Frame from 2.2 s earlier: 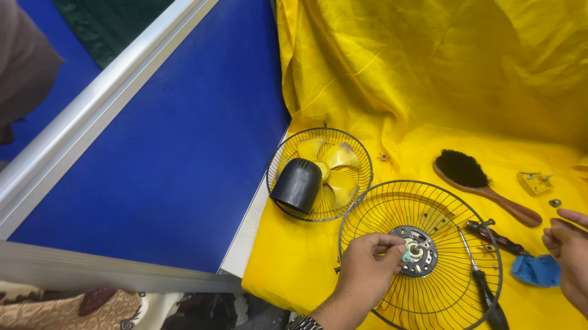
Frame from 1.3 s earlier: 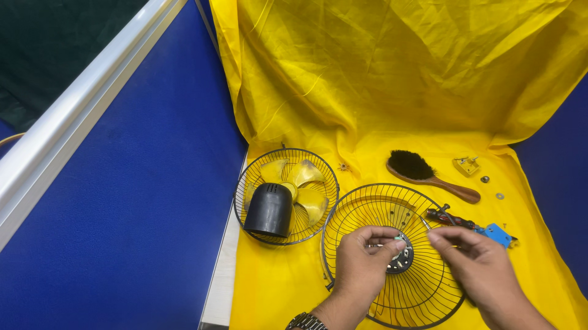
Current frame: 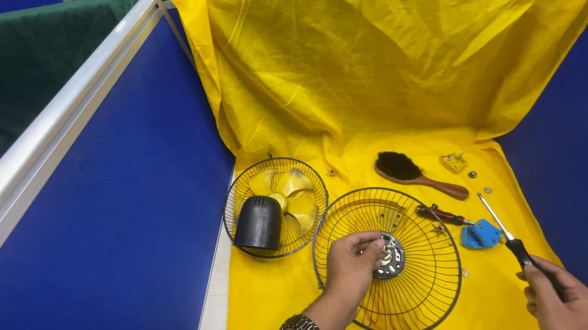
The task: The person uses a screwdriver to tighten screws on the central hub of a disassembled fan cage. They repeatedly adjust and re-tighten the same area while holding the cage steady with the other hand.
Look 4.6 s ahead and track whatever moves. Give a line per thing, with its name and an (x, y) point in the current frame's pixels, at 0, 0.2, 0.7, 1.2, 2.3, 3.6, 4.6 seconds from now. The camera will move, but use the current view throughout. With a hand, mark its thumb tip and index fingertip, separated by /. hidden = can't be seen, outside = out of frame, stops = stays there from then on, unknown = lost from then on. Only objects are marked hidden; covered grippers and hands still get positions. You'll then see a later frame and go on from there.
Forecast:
black-handled screwdriver: (514, 244) (481, 249) (437, 263) (433, 260) (436, 255) (420, 258) (442, 256)
small teal plastic piece: hidden hidden (365, 228) (364, 226) (360, 226) (359, 223) (368, 215)
left hand: (380, 242)/(383, 237) (374, 234)/(376, 227) (363, 229)/(364, 222) (364, 228)/(363, 221) (362, 225)/(364, 218) (359, 226)/(356, 215) (367, 216)/(364, 210)
right hand: (528, 268)/(524, 261) (515, 269)/(506, 257) (471, 268)/(462, 259) (456, 266)/(450, 256) (453, 267)/(448, 247) (462, 256)/(451, 253) (461, 263)/(451, 248)

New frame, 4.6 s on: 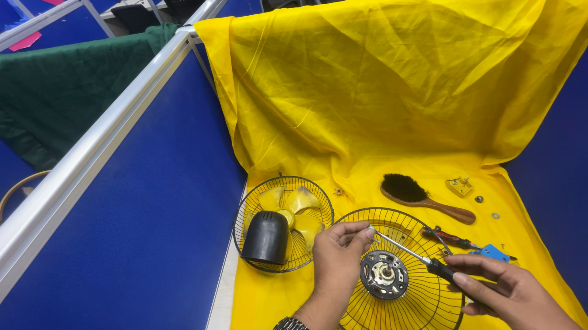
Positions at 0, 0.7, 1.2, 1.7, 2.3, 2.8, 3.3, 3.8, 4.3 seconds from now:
black-handled screwdriver: (435, 266) (434, 265) (439, 262) (440, 260) (443, 260) (443, 260) (449, 261) (460, 267) (473, 275)
small teal plastic piece: (371, 229) (368, 231) (368, 231) (368, 232) (369, 230) (369, 230) (376, 228) (393, 231) (403, 237)
small metal screw: hidden hidden hidden hidden hidden hidden hidden (399, 243) (410, 250)
left hand: (370, 230)/(368, 225) (366, 231)/(366, 229) (368, 233)/(364, 230) (367, 231)/(365, 231) (367, 231)/(366, 230) (368, 231)/(366, 231) (375, 229)/(373, 228) (392, 233)/(389, 232) (403, 238)/(399, 236)
right hand: (467, 284)/(458, 269) (469, 268)/(456, 261) (462, 282)/(463, 257) (466, 283)/(469, 257) (464, 282)/(464, 255) (466, 282)/(465, 257) (471, 284)/(473, 260) (478, 288)/(476, 260) (497, 297)/(497, 273)

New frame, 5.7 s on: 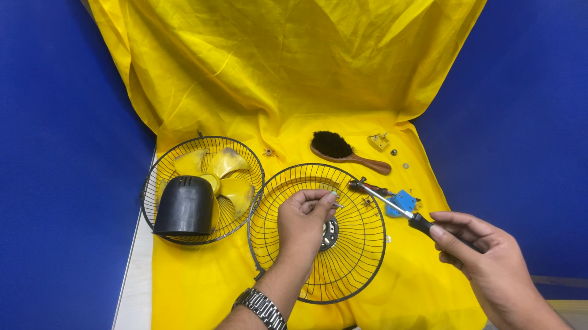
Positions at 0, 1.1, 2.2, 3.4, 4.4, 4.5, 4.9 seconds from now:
black-handled screwdriver: (416, 221) (379, 173) (439, 206) (427, 211) (364, 198) (379, 195) (390, 200)
small teal plastic piece: (334, 195) (359, 195) (320, 175) hidden (285, 169) stops
small metal screw: (338, 205) (364, 202) hidden hidden (350, 225) (342, 217) (310, 190)
left hand: (331, 196)/(330, 195) (356, 202)/(351, 199) (313, 173)/(314, 170) (315, 143)/(309, 137) (344, 224)/(342, 222) (318, 201)/(317, 198) (309, 190)/(308, 185)
right hand: (439, 232)/(431, 220) (364, 206)/(371, 200) (426, 226)/(429, 223) (411, 228)/(416, 227) (362, 224)/(361, 223) (367, 220)/(374, 224) (373, 226)/(384, 227)

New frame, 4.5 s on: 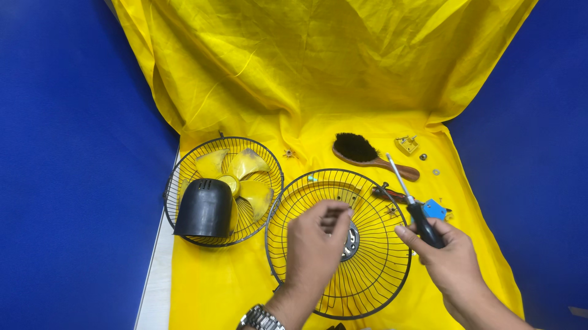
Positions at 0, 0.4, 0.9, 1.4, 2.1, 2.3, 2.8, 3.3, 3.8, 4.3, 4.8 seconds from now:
black-handled screwdriver: (414, 208) (427, 214) (424, 211) (421, 212) (422, 209) (420, 212) (421, 209) (426, 212) stops
small metal screw: (373, 231) (340, 199) (344, 208) (348, 218) (352, 219) (352, 221) stops
left hand: (349, 213)/(348, 209) (339, 199)/(338, 193) (342, 204)/(342, 198) (347, 212)/(350, 206) (347, 217)/(350, 212) (349, 218)/(351, 211) (350, 219)/(352, 216) (353, 229)/(354, 223) (350, 227)/(352, 223) (349, 223)/(351, 219) (349, 219)/(352, 219)
right hand: (400, 234)/(407, 239) (406, 240)/(418, 243) (404, 236)/(416, 237) (403, 239)/(415, 238) (405, 234)/(415, 232) (404, 239)/(415, 236) (404, 235)/(416, 235) (408, 238)/(419, 236) (408, 235)/(420, 236) stops

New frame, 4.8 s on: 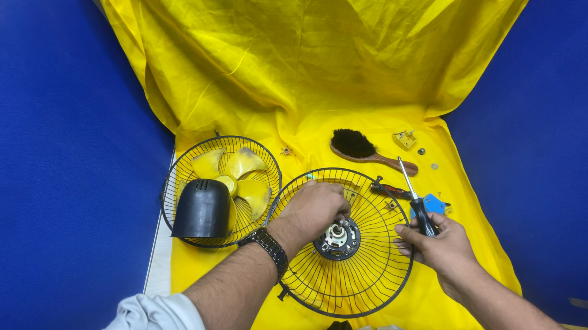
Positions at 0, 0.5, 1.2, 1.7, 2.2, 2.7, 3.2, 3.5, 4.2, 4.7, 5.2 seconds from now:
black-handled screwdriver: (417, 204) (419, 204) (431, 226) (446, 209) (361, 192) (406, 197) (412, 209) stops
left hand: (341, 217)/(343, 217) (344, 214)/(344, 211) (325, 206)/(319, 206) (327, 214)/(324, 213) (335, 220)/(332, 218) (340, 221)/(337, 218) (344, 221)/(343, 220) (343, 221)/(343, 218) (343, 219)/(345, 219) (344, 217)/(345, 219) (352, 218)/(351, 213)
right hand: (401, 229)/(411, 227) (401, 226)/(412, 228) (414, 251)/(427, 251) (422, 230)/(434, 231) (356, 221)/(365, 218) (387, 225)/(413, 226) (402, 242)/(415, 238) (399, 239)/(412, 238) (402, 233)/(421, 234) (405, 235)/(414, 235) (408, 236)/(414, 230)

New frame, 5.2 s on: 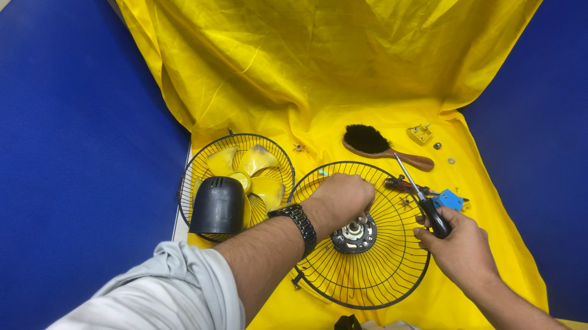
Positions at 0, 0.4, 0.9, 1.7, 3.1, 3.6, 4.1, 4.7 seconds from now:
black-handled screwdriver: (426, 204) (424, 204) (422, 204) (434, 193) (396, 197) (384, 199) (388, 195) (389, 194)
left hand: (361, 215)/(360, 210) (350, 203)/(349, 200) (302, 239)/(264, 217) (310, 235)/(280, 222) (312, 235)/(295, 217) stops
right hand: (419, 232)/(425, 227) (416, 232)/(426, 232) (414, 231)/(423, 232) (433, 213)/(452, 203) (413, 180)/(418, 159) (393, 184)/(398, 160) (399, 173)/(404, 154) (402, 175)/(406, 154)

